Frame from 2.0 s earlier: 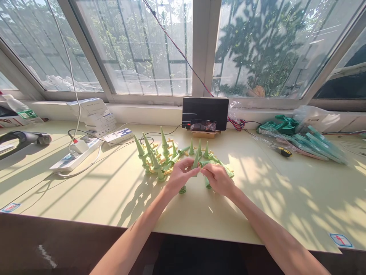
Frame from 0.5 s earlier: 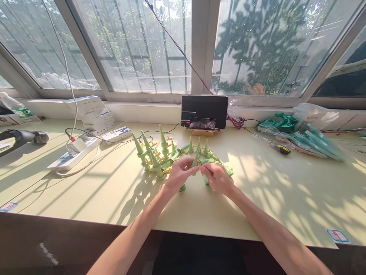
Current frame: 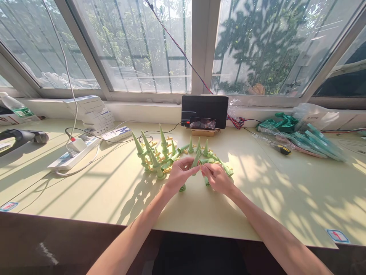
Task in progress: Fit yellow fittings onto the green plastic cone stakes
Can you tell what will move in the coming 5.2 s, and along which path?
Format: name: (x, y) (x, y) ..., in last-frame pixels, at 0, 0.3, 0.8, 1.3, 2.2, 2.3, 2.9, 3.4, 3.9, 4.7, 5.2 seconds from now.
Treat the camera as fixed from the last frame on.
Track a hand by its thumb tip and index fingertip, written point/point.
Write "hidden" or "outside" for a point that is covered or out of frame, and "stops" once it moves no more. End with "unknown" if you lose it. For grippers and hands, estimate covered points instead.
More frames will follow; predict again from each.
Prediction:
green plastic cone stake: (197, 158) (197, 158) (195, 166) (194, 173) stops
green plastic cone stake: (182, 188) (182, 188) (182, 188) (182, 188) (183, 186) (184, 186) (190, 156) (189, 157) (190, 153) stops
small yellow fitting: hidden hidden hidden hidden hidden hidden (197, 150) (192, 158) stops
left hand: (201, 166)/(202, 163) (201, 166)/(202, 163) (193, 160)/(194, 159) (190, 180)/(185, 180) (188, 184)/(188, 185) (188, 184)/(189, 186) (190, 158)/(190, 160) (187, 156)/(192, 159) (190, 160)/(197, 159) (192, 161)/(197, 157) (190, 161)/(196, 155)
right hand: (203, 166)/(207, 178) (203, 166)/(208, 178) (202, 166)/(210, 176) (197, 169)/(209, 176) (185, 170)/(181, 170) (184, 169)/(182, 171) (199, 149)/(197, 153) (194, 164)/(190, 160) (199, 159)/(195, 158) (198, 159)/(196, 160) (198, 160)/(197, 161)

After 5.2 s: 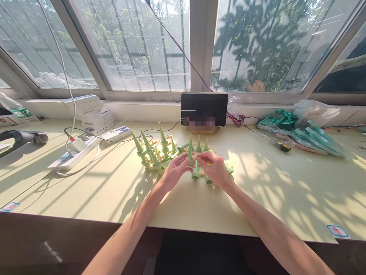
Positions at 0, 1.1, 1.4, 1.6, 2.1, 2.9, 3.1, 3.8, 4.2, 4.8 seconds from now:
green plastic cone stake: (190, 152) (192, 156) (194, 155) (195, 155) (191, 153) (194, 157) (193, 157) (191, 154) (194, 158) (191, 156)
left hand: (190, 159)/(196, 153) (192, 162)/(197, 153) (193, 161)/(199, 156) (193, 162)/(198, 158) (192, 160)/(196, 159) (193, 161)/(197, 160) (193, 161)/(197, 161) stops
right hand: (198, 158)/(197, 159) (196, 159)/(199, 165) (196, 162)/(201, 168) (195, 163)/(200, 169) (197, 160)/(197, 167) (196, 161)/(200, 166) (196, 160)/(201, 167) (197, 160)/(198, 169) (195, 160)/(201, 169) (197, 160)/(197, 169)

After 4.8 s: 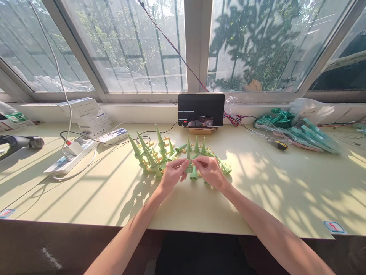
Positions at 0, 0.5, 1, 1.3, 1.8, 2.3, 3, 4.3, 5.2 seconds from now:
green plastic cone stake: (189, 157) (189, 157) (189, 157) (189, 159) (189, 159) (186, 160) (186, 160) (184, 154) (168, 149)
left hand: (190, 161)/(194, 164) (191, 162)/(194, 163) (190, 161)/(193, 168) (190, 160)/(194, 166) (190, 160)/(193, 170) (191, 161)/(193, 168) (191, 161)/(192, 168) (187, 161)/(188, 160) (174, 156)/(174, 154)
right hand: (194, 161)/(195, 170) (193, 161)/(198, 171) (194, 160)/(197, 172) (194, 161)/(195, 171) (190, 165)/(192, 168) (191, 167)/(192, 172) (191, 166)/(193, 174) (191, 165)/(190, 161) unknown

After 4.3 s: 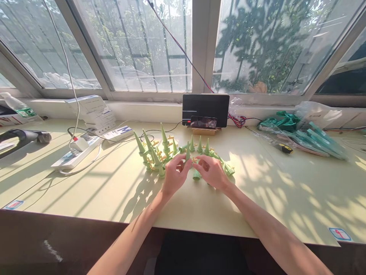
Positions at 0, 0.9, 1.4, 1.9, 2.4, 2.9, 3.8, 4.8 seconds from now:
green plastic cone stake: (188, 154) (173, 147) (173, 146) (177, 148) (185, 153) (185, 153) (186, 150) (188, 151)
small yellow fitting: hidden hidden hidden (205, 151) (202, 153) (201, 155) (196, 157) (198, 159)
left hand: (191, 160)/(191, 159) (178, 155)/(178, 153) (179, 154)/(178, 154) (183, 156)/(182, 156) (187, 155)/(183, 150) (186, 155)/(185, 150) (189, 157)/(192, 151) (192, 157)/(190, 157)

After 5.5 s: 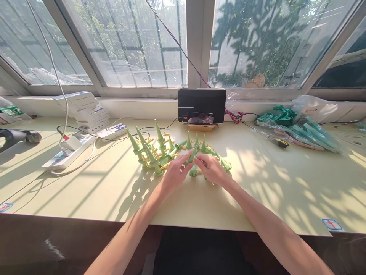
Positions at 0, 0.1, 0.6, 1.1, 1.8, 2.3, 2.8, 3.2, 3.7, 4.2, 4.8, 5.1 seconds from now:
left hand: (193, 163)/(194, 149) (193, 164)/(194, 149) (195, 165)/(195, 158) (195, 166)/(196, 163) (195, 167)/(196, 161) (194, 166)/(195, 164) (195, 166)/(195, 165) (194, 166)/(195, 164) (195, 166)/(196, 163) stops

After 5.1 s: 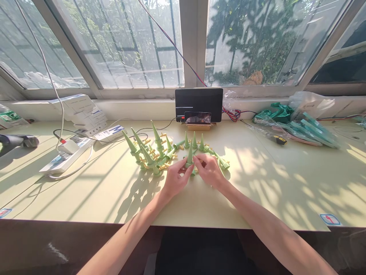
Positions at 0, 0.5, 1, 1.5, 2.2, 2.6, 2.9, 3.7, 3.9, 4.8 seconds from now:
green plastic cone stake: (190, 156) (190, 156) (190, 152) (186, 148) (182, 153) (182, 153) (182, 153) (183, 150) stops
small yellow fitting: hidden hidden hidden hidden hidden (195, 153) (195, 152) (194, 155) (193, 154) (189, 159)
left hand: (193, 167)/(195, 161) (193, 166)/(195, 162) (191, 162)/(194, 158) (188, 157)/(190, 158) (181, 154)/(186, 153) (181, 153)/(186, 154) (182, 153)/(187, 154) (185, 155)/(185, 154) (186, 155)/(186, 155) (186, 156)/(188, 157)
right hand: (194, 157)/(202, 168) (194, 158)/(199, 168) (194, 157)/(201, 168) (194, 157)/(194, 165) (196, 155)/(195, 152) (198, 152)/(195, 157) (200, 150)/(195, 154) (196, 155)/(194, 157) (196, 156)/(193, 156) (193, 159)/(191, 159)

